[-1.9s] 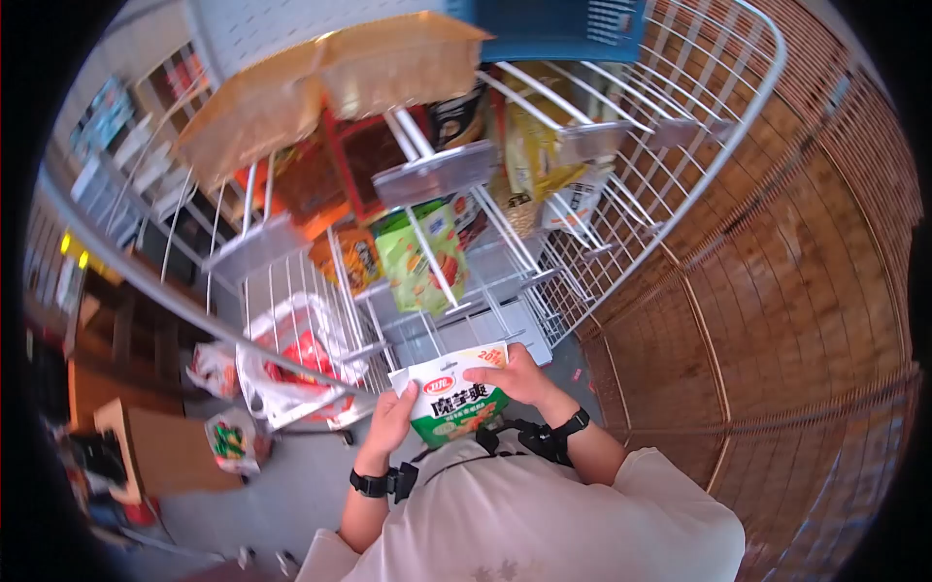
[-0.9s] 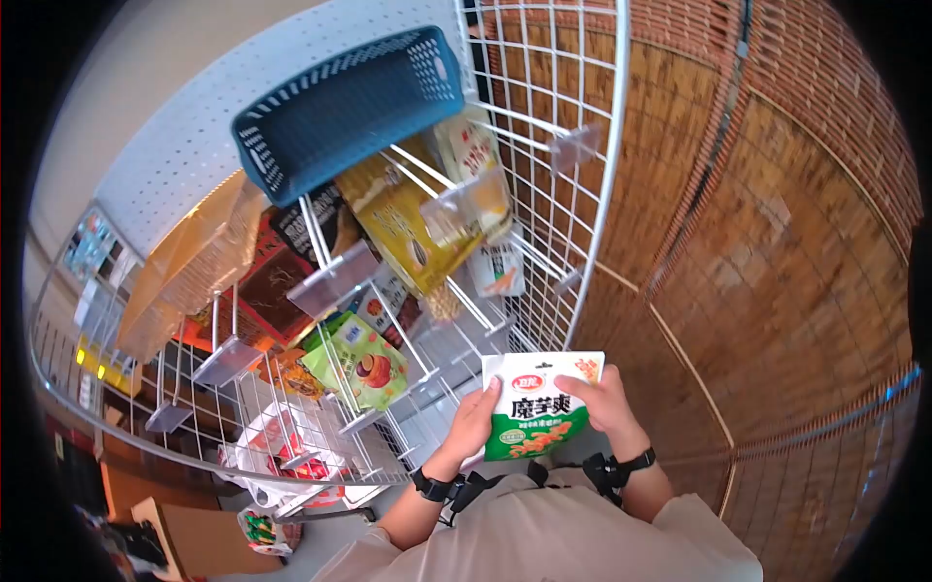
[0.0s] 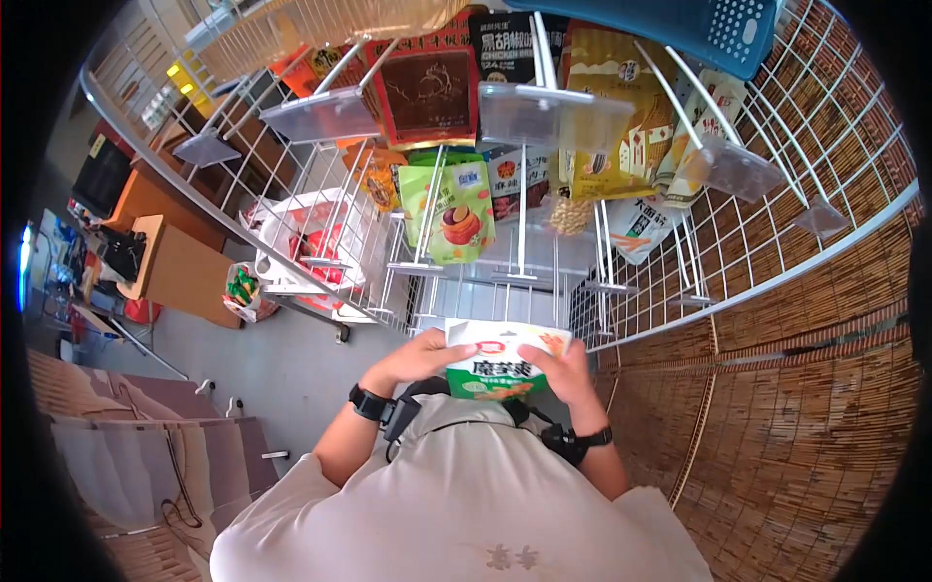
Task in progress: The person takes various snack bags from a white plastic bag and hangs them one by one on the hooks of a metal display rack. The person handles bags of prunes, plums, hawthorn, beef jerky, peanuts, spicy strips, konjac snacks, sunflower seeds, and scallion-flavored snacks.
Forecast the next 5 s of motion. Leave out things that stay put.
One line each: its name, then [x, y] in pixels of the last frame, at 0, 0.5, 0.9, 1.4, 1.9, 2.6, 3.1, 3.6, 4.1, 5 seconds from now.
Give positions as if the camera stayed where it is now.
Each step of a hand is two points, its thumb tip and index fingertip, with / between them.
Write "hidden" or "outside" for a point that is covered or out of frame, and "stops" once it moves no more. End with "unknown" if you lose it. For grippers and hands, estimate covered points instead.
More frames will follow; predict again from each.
green and white konjac snack bag: [502, 364] [472, 332] [571, 350] [584, 322] [541, 309] [515, 289] [516, 198] [524, 199] stops
left hand: [472, 342]/[484, 352] [438, 310]/[446, 326] [555, 320]/[554, 328] [558, 293]/[567, 297] [508, 286]/[518, 291] [480, 262]/[492, 258] [376, 348]/[385, 348] [236, 398]/[247, 398] [214, 337]/[223, 337] [277, 256]/[282, 241]
right hand: [523, 349]/[522, 340] [488, 323]/[491, 316] [594, 347]/[594, 342] [607, 309]/[605, 306] [562, 296]/[560, 296] [533, 276]/[533, 277] [535, 185]/[538, 189] [484, 297]/[505, 286] [308, 247]/[313, 242] [314, 227]/[319, 218]

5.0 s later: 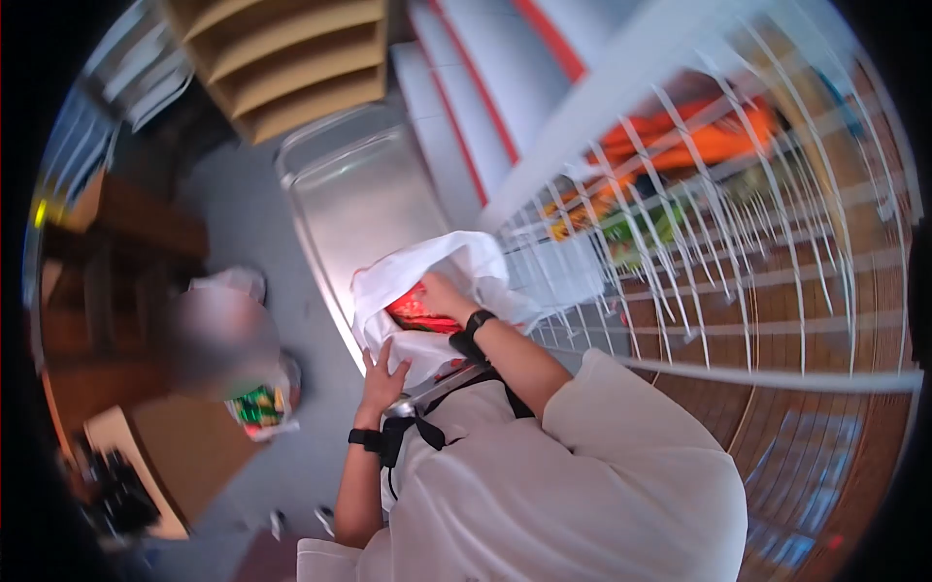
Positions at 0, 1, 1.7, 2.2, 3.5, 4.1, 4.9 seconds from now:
red and white konjac snack bags: [419, 306] [585, 441] [699, 422] [704, 361] [709, 294] [701, 278] [672, 203]
left hand: [409, 363]/[387, 338] [560, 430]/[563, 409] [715, 409]/[708, 403] [722, 345]/[712, 342] [724, 287]/[715, 286] [714, 266]/[703, 265] [578, 226]/[552, 217]
right hand: [417, 293]/[412, 278] [611, 496]/[617, 481] [729, 423]/[739, 395] [731, 349]/[725, 340] [730, 278]/[722, 277] [724, 262]/[718, 257] [698, 194]/[692, 188]

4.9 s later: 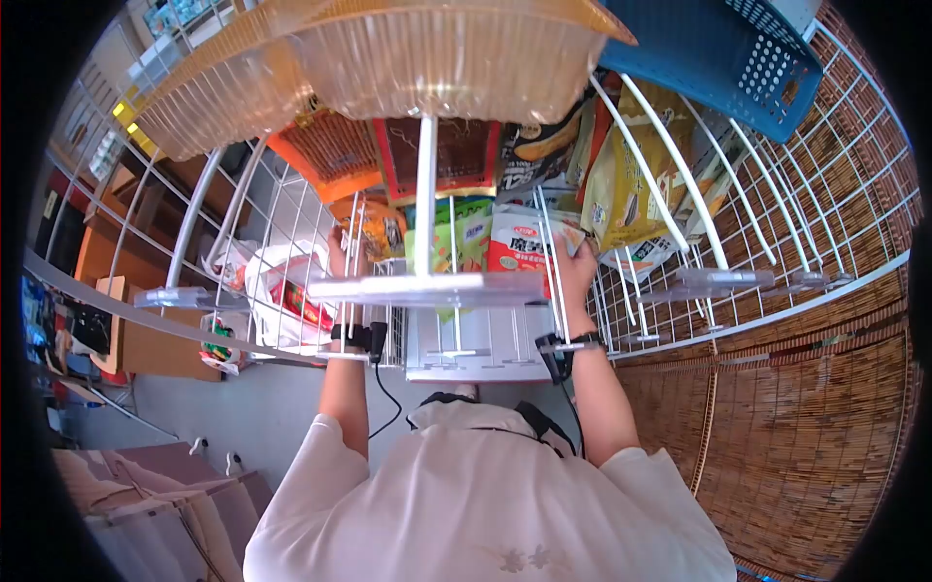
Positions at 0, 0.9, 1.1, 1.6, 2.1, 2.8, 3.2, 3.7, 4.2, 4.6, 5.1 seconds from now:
orange sunflower seed bag: [373, 228] [383, 236] [378, 237] [382, 338] [467, 452] [702, 311] [713, 325] [680, 213] [670, 205] stops
left hand: [360, 241]/[341, 229] [376, 266]/[367, 265] [375, 247]/[375, 249] [355, 330]/[355, 329] [448, 443]/[451, 437] [732, 283]/[723, 273] [740, 301]/[731, 291] [708, 176]/[696, 174] [693, 214]/[655, 181] [433, 480]/[407, 462] [276, 507]/[274, 499]
right hand: [555, 235]/[564, 232] [536, 365]/[534, 357] [531, 369]/[528, 363] [549, 411]/[546, 405] [583, 439]/[580, 434] [764, 290]/[753, 271] [773, 300]/[765, 280] [747, 224]/[749, 201] [684, 397]/[682, 393] [538, 463]/[535, 458] [319, 462]/[322, 455]

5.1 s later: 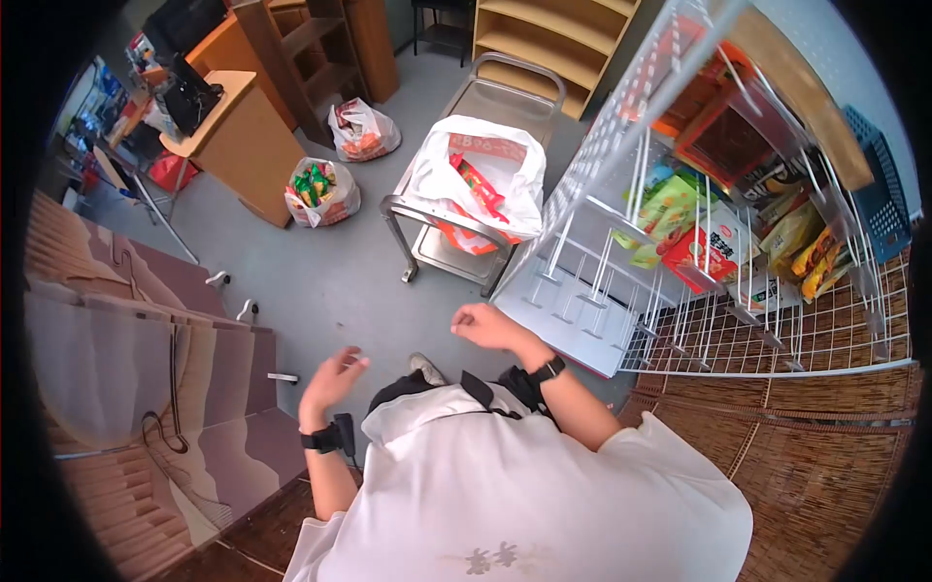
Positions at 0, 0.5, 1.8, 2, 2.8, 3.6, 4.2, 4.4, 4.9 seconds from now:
red scallion snack bag: [478, 186] [478, 186] [489, 143] [460, 133] [407, 323] [578, 380] [614, 263] [618, 257] [617, 237]
left hand: [365, 362]/[359, 353] [332, 292]/[335, 285] [406, 129]/[427, 103] [412, 129]/[421, 108] [443, 274]/[448, 299] [584, 338]/[587, 349] [600, 238]/[602, 238] [599, 223]/[607, 236] [590, 211]/[598, 226]
right hand: [460, 330]/[461, 326] [452, 197]/[459, 185] [511, 142]/[516, 149] [485, 141]/[482, 147] [464, 325]/[473, 324] [609, 367]/[612, 362] [625, 251]/[624, 255] [623, 253]/[624, 252] [623, 233]/[620, 226]

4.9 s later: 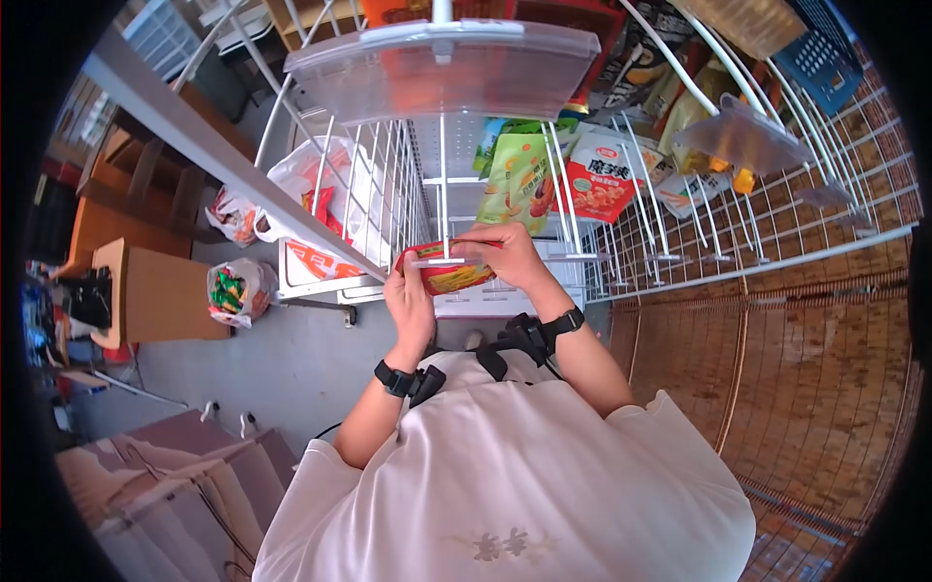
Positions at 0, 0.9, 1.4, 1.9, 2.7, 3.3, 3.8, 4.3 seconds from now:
red scallion snack bag: [450, 268] [456, 129] [445, 144] stops
pair of red scallion snack bags: [323, 208] [323, 208] [323, 208] [323, 208] [329, 229] [226, 321] [252, 385] [391, 527]
left hand: [408, 253]/[430, 257] [319, 377]/[336, 368] [205, 397]/[218, 393] [212, 323]/[223, 321] [293, 243]/[299, 235] [216, 306]/[240, 304] [231, 357]/[255, 358] [363, 526]/[391, 493]
right hand: [460, 251]/[454, 244] [468, 129]/[481, 121] [428, 303]/[425, 299] [274, 250]/[272, 248] [336, 226]/[343, 220] [229, 347]/[243, 320] [266, 431]/[272, 409] [401, 550]/[408, 534]

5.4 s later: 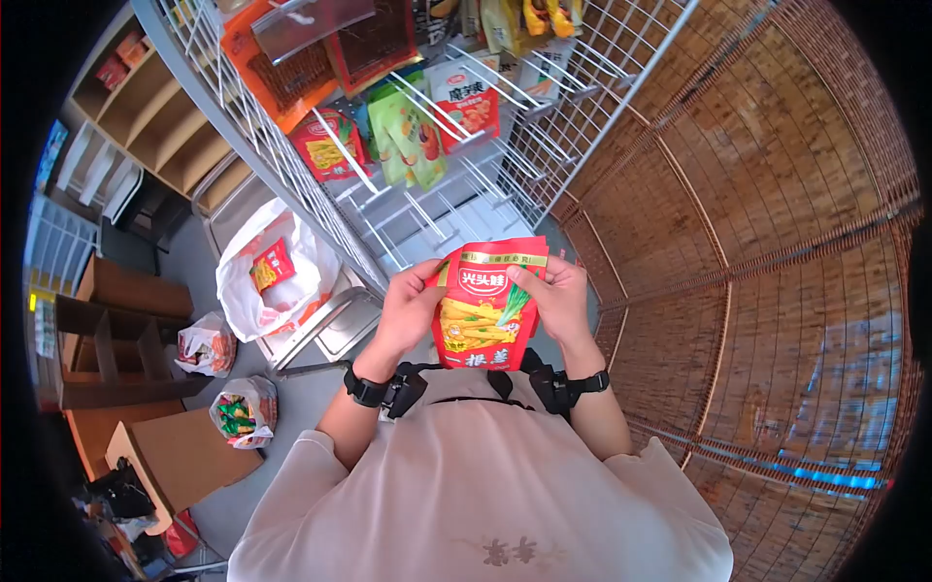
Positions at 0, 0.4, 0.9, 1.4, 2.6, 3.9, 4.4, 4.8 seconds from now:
pair of red scallion snack bags: [486, 306] [459, 260] [406, 230] [394, 222] [340, 151] stops
red scallion snack bag: [271, 266] [271, 266] [271, 266] [271, 266] [271, 266] [250, 286] [227, 381] [306, 438]
left hand: [448, 282]/[461, 263] [422, 236]/[430, 226] [362, 231]/[373, 223] [347, 226]/[358, 216] [293, 466]/[292, 460] [116, 406]/[115, 395] [189, 517]/[161, 475] [248, 408]/[262, 389]
right hand: [514, 268]/[511, 257] [467, 215]/[463, 209] [397, 195]/[389, 196] [382, 188]/[375, 190] [396, 269]/[389, 259] [262, 289]/[266, 286] [274, 404]/[273, 379] [375, 486]/[371, 453]

